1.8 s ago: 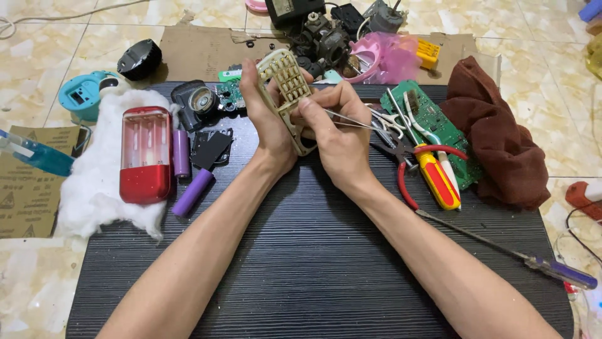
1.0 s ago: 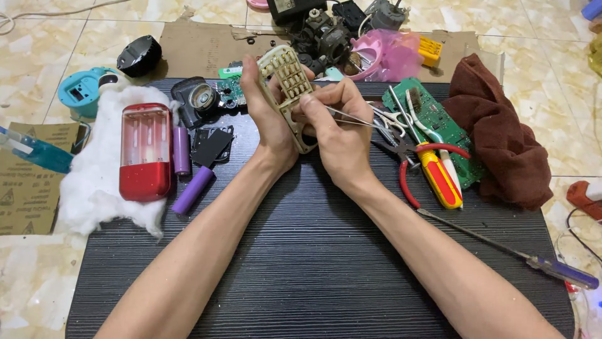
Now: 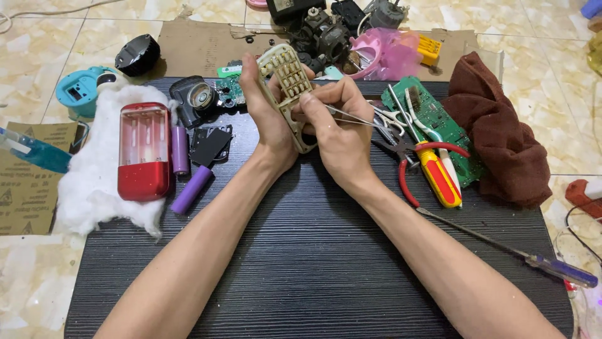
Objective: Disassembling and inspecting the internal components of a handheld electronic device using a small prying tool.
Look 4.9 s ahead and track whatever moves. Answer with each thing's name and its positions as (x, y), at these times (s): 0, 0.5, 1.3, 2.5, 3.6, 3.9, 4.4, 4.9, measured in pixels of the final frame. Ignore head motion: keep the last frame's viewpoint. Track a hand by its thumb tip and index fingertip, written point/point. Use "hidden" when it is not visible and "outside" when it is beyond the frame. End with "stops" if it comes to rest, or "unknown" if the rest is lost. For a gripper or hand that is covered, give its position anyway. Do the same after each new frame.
cream plastic phone casing with keypad: (290, 93) (289, 95) (290, 95) (289, 90) (303, 97) stops
metal tweezers: (345, 114) (344, 120) (344, 125) (339, 115) (357, 126) (354, 127) (352, 131) (357, 127)
left hand: (244, 66)/(310, 79) (244, 67)/(310, 79) (246, 68)/(311, 78) (249, 64)/(308, 67) (290, 79)/(293, 72) (285, 80)/(290, 73) (288, 84)/(288, 78) (296, 86)/(293, 78)
right hand: (307, 99)/(317, 104) (302, 103)/(312, 108) (300, 109)/(309, 111) (296, 109)/(302, 113) (321, 123)/(334, 122) (315, 125)/(326, 124) (317, 127)/(328, 129) (324, 125)/(330, 128)

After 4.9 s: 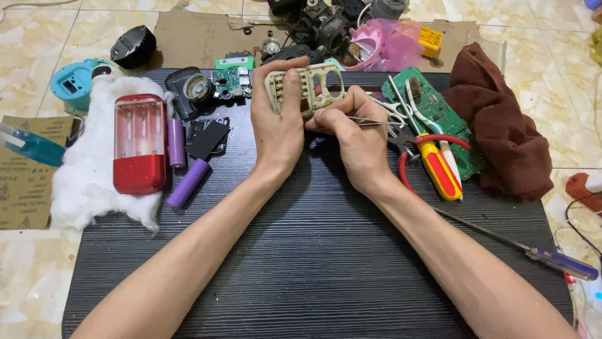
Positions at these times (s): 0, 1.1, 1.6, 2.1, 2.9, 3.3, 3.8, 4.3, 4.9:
metal tweezers: (358, 119) (364, 121) (364, 122) (368, 121) (377, 119) (373, 121) (375, 118) (371, 123) (375, 118)
right hand: (324, 116)/(331, 119) (326, 115)/(337, 117) (327, 115)/(333, 119) (332, 114)/(343, 118) (335, 113)/(349, 113) (326, 112)/(338, 117) (329, 111)/(343, 117) (329, 117)/(339, 118) (333, 110)/(345, 113)

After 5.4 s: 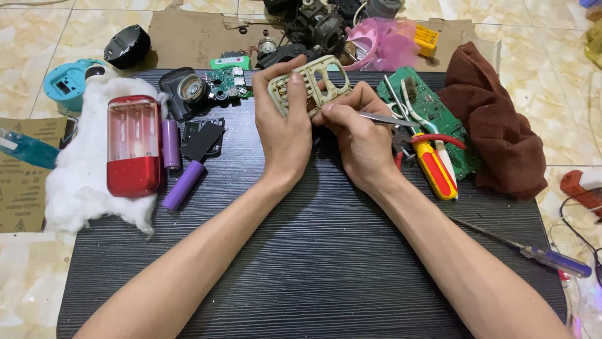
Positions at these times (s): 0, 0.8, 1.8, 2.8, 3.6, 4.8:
cream plastic phone casing with keypad: (309, 87) (310, 86) (312, 88) (312, 89) (314, 90) (299, 105)
left hand: (299, 78)/(294, 67) (302, 80)/(293, 64) (305, 82)/(298, 66) (305, 83)/(297, 68) (305, 87)/(296, 72) (299, 63)/(316, 46)

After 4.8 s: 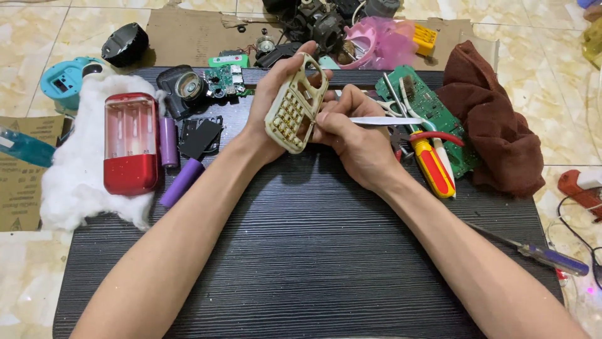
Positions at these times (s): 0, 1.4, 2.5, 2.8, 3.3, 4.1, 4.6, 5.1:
metal tweezers: (370, 121) (367, 119) (366, 121) (367, 120) (366, 120) (367, 116) (359, 121) (358, 124)
left hand: (297, 60)/(313, 43) (294, 59)/(314, 35) (286, 60)/(301, 36) (284, 59)/(302, 39) (285, 59)/(307, 40) (280, 53)/(300, 33) (285, 52)/(306, 37) (282, 51)/(303, 39)
right hand: (323, 117)/(338, 116) (321, 121)/(335, 123) (320, 118)/(332, 120) (322, 114)/(334, 117) (321, 115)/(333, 117) (330, 118)/(336, 107) (320, 125)/(331, 120) (319, 129)/(331, 126)

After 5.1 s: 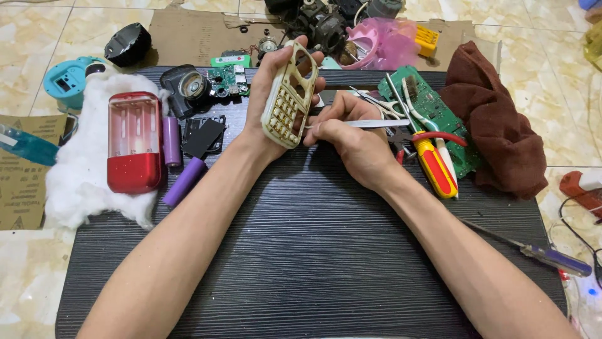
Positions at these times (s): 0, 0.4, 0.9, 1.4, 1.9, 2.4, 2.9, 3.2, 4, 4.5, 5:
metal tweezers: (358, 124) (354, 128) (355, 131) (355, 130) (353, 134) (355, 133) (353, 135) (354, 130) (364, 116) (364, 118) (375, 115)
left hand: (284, 51)/(304, 39) (285, 49)/(303, 36) (281, 46)/(301, 34) (287, 46)/(307, 35) (286, 51)/(304, 38) (285, 50)/(302, 36) (283, 49)/(301, 35) (282, 47)/(300, 32) (270, 46)/(288, 33) (272, 49)/(293, 45) (262, 55)/(298, 52)
right hand: (320, 129)/(332, 125) (316, 137)/(329, 134) (315, 140)/(331, 136) (316, 138)/(331, 136) (315, 141)/(330, 138) (316, 140)/(330, 138) (314, 145)/(326, 142) (316, 140)/(331, 138) (322, 126)/(337, 121) (322, 129)/(335, 125) (335, 109)/(348, 111)

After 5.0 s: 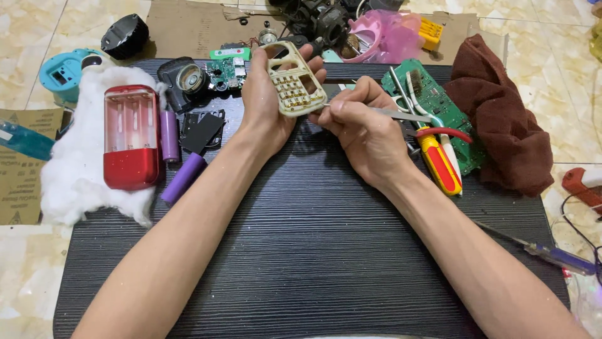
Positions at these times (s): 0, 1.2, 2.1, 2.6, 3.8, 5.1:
cream plastic phone casing with keypad: (293, 79) (291, 82) (315, 110) (303, 110) (304, 112) (306, 115)
metal tweezers: (378, 112) (361, 127) (395, 122) (381, 115) stops
left hand: (263, 50)/(300, 47) (264, 64)/(294, 52) (316, 148)/(339, 83) (325, 116)/(322, 93) (304, 118)/(321, 95) (312, 120)/(323, 99)
right hand: (337, 105)/(351, 107) (317, 119)/(332, 120) (348, 117)/(366, 113) (345, 113)/(350, 112) (339, 113)/(353, 114) (340, 108)/(351, 114)

